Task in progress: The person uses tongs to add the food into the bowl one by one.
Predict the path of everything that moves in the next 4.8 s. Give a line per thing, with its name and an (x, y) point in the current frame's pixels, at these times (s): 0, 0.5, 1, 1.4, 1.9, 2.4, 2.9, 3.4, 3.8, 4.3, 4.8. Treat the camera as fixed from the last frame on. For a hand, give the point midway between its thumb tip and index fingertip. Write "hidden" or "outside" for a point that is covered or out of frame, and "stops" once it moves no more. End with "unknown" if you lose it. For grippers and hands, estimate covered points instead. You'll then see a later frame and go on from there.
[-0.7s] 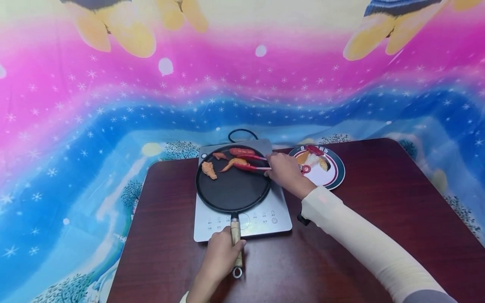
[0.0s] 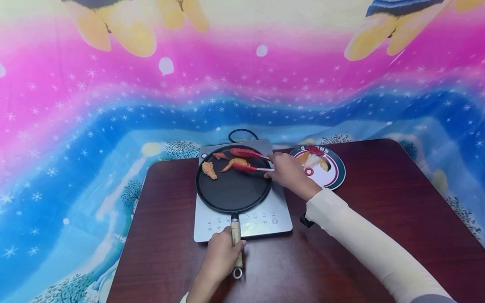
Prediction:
red and steel tongs: (270, 165) (300, 157) (347, 171) (359, 181) (352, 180) (350, 181) (352, 182) (354, 181) stops
right hand: (268, 167) (297, 157) (345, 169) (358, 185) (351, 185) stops

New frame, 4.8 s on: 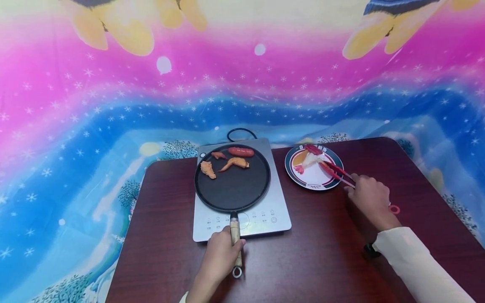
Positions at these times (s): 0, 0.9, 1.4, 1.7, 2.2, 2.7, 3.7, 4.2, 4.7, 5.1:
red and steel tongs: (355, 183) (351, 185) (351, 185) (353, 185) (359, 185) (356, 182) (289, 184) (260, 183) (241, 183) (235, 182)
yellow and black mussel: (323, 165) (322, 166) (322, 166) (323, 167) (326, 165) (321, 160) (256, 174) (231, 182) (216, 185) (212, 184)
right hand: (352, 183) (348, 188) (348, 186) (350, 187) (355, 186) (350, 183) (286, 184) (260, 183) (242, 182) (236, 181)

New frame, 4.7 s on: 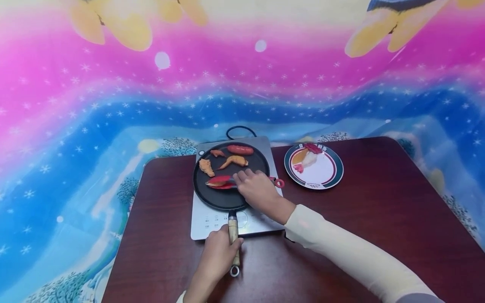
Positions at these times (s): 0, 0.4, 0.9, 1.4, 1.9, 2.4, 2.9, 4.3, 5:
red and steel tongs: (239, 182) (234, 181) (236, 182) (240, 186) (245, 187) (270, 179) (317, 178) (323, 178) (325, 176)
right hand: (241, 181) (235, 179) (235, 183) (237, 187) (242, 190) (269, 180) (318, 180) (327, 179) (329, 178)

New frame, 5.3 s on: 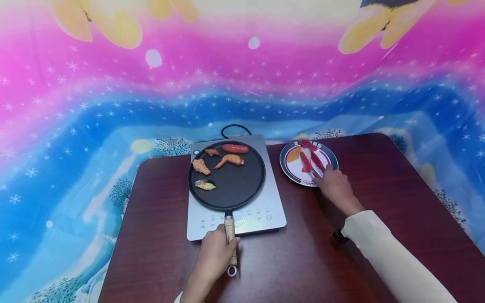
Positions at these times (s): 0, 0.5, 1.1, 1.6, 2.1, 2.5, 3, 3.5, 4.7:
red and steel tongs: (321, 174) (327, 174) (334, 173) (336, 174) (329, 167) (319, 164) (305, 163) (292, 164) (272, 161)
white shrimp with pink tail: (308, 157) (309, 158) (310, 157) (308, 156) (297, 152) (283, 154) (267, 160) (255, 165) (241, 170)
right hand: (325, 175) (334, 174) (338, 175) (338, 174) (329, 169) (318, 167) (303, 167) (290, 166) (271, 163)

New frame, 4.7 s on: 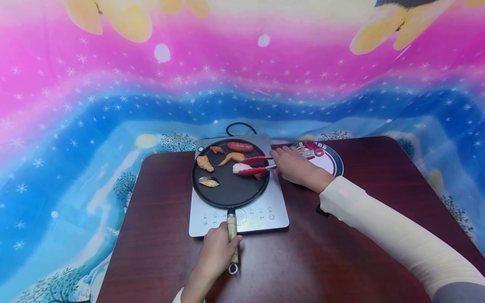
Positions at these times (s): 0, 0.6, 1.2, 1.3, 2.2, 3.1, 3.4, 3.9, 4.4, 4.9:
red and steel tongs: (277, 161) (277, 162) (278, 162) (280, 161) (320, 151) (329, 147) (331, 150) (333, 155) (334, 159) (335, 160)
right hand: (276, 162) (276, 164) (277, 165) (278, 164) (318, 152) (328, 148) (328, 151) (331, 156) (332, 159) (333, 161)

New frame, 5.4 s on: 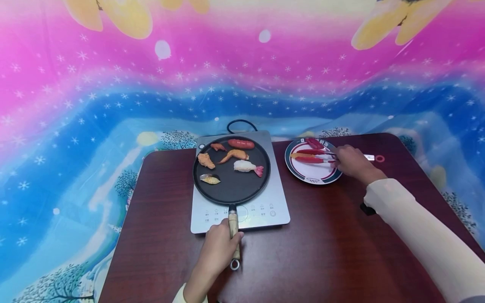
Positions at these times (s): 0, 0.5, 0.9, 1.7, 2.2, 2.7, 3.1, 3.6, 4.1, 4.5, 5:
red and steel tongs: (336, 157) (338, 157) (338, 157) (336, 157) (327, 156) (300, 162) (289, 169) (273, 175) (262, 180) (259, 182) (257, 183)
flat orange-yellow food slice: (305, 155) (305, 153) (305, 153) (303, 152) (290, 152) (261, 161) (249, 171) (236, 180) (228, 187) (226, 189) (225, 190)
right hand: (335, 157) (335, 157) (335, 157) (334, 157) (322, 158) (297, 165) (285, 173) (271, 179) (260, 182) (257, 185) (256, 186)

